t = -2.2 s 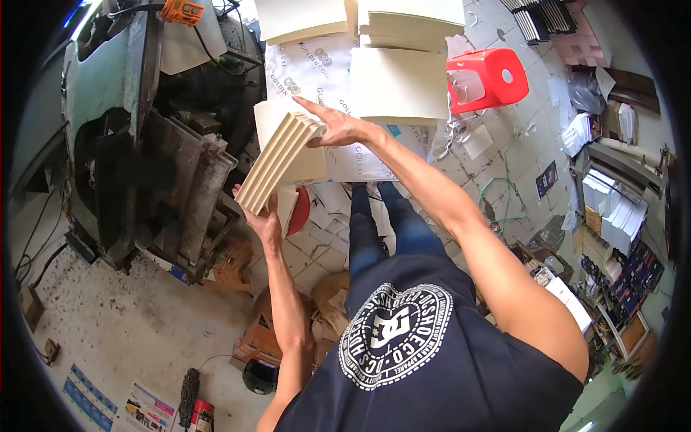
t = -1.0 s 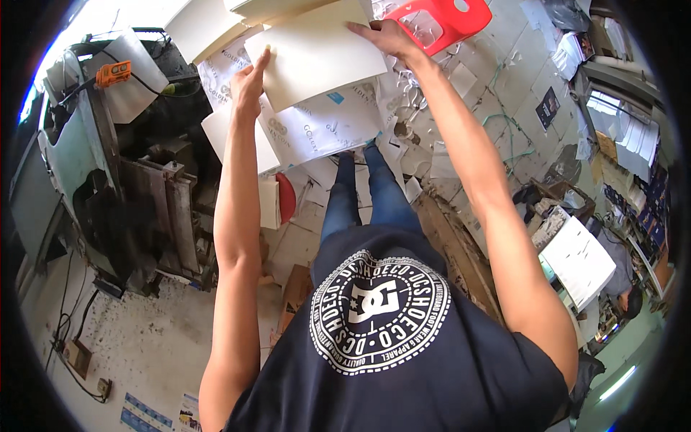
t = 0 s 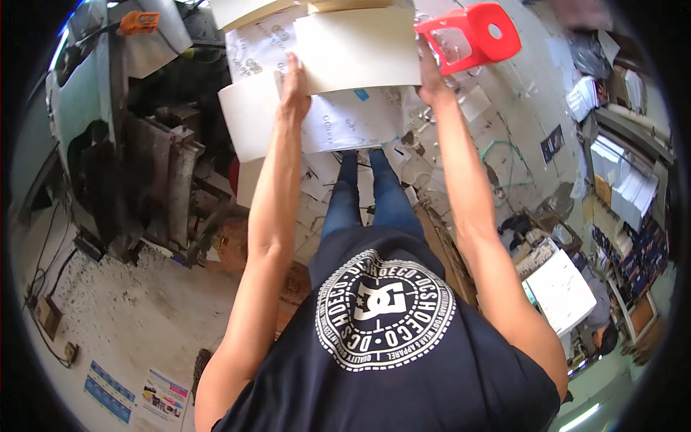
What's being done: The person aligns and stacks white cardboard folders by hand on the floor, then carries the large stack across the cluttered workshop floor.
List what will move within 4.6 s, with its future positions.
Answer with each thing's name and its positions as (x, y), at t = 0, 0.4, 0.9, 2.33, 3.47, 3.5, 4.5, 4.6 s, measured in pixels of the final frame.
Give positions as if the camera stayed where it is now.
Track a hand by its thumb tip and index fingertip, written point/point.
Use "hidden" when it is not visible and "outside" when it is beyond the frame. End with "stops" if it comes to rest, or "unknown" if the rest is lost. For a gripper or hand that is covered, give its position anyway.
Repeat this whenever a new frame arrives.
stack of cream folders: (253, 117) (248, 120) (251, 117) (280, 161) (345, 131) (344, 129) (373, 47) (373, 44)
left hand: (284, 54)/(311, 57) (235, 119)/(227, 126) (234, 118)/(241, 124) (267, 186)/(267, 157) (330, 152)/(314, 110) (328, 150)/(319, 112) (386, 79)/(373, 70) (384, 73)/(373, 67)
right hand: (420, 35)/(393, 39) (377, 132)/(374, 131) (257, 133)/(289, 120) (307, 182)/(310, 150) (371, 141)/(377, 104) (371, 141)/(377, 104) (375, 30)/(372, 13) (370, 27)/(369, 12)

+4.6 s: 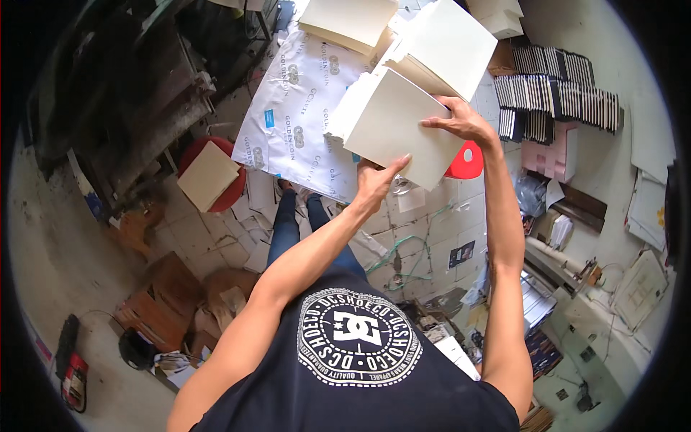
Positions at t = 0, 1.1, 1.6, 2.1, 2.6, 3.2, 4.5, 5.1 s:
stack of cream folders: (402, 127) (391, 114) (397, 118) (407, 118) stops
thin stack of cream folders: (208, 176) (208, 176) (208, 176) (208, 176) (198, 179) (218, 203) (205, 184) (200, 189)
left hand: (409, 158)/(396, 146) (321, 70)/(327, 79) (376, 56)/(379, 67) (203, 189)/(209, 187) (194, 185)/(194, 196) (202, 204)/(196, 191) (202, 194)/(206, 191) (109, 198)/(92, 198)
right hand: (423, 123)/(423, 108) (456, 147)/(425, 144) (454, 136)/(430, 127) (342, 232)/(339, 231) (212, 178)/(233, 159) (248, 216)/(258, 200) (215, 166)/(226, 156) (295, 258)/(300, 251)

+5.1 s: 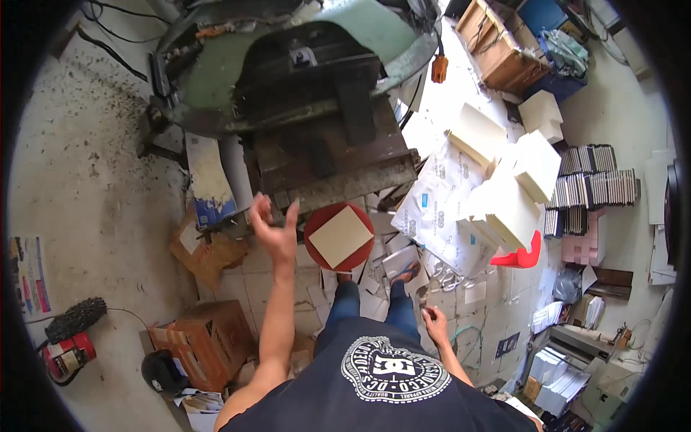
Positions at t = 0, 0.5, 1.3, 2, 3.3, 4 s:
clear cup of dark drink: hidden (286, 147) (460, 389) hidden (382, 224) (287, 142)
left hand: (301, 205)/(272, 196) (301, 147)/(277, 138) (457, 382)/(487, 354) unknown
right hand: (422, 312)/(425, 308) (436, 335)/(440, 333) (425, 333)/(428, 332) (417, 337)/(417, 336) (428, 344)/(428, 344) (421, 359)/(421, 358)

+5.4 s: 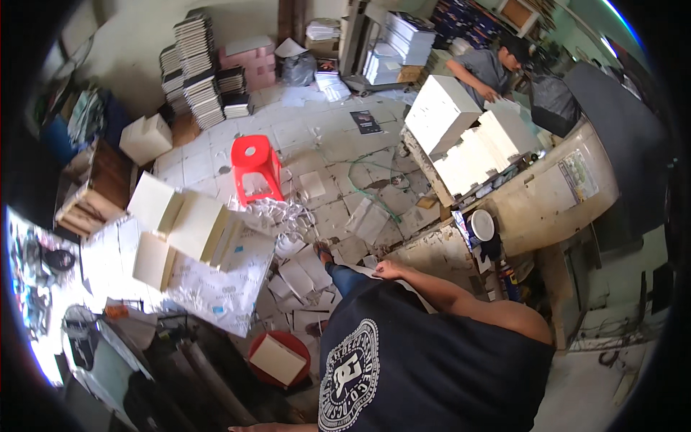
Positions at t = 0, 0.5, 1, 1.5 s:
left hand: (233, 413)/(227, 429) (220, 246)/(209, 247) (282, 112)/(275, 113) (346, 81)/(347, 80)
right hand: (370, 276)/(376, 272) (358, 221)/(362, 226) (375, 192)/(377, 200) (417, 175)/(415, 182)

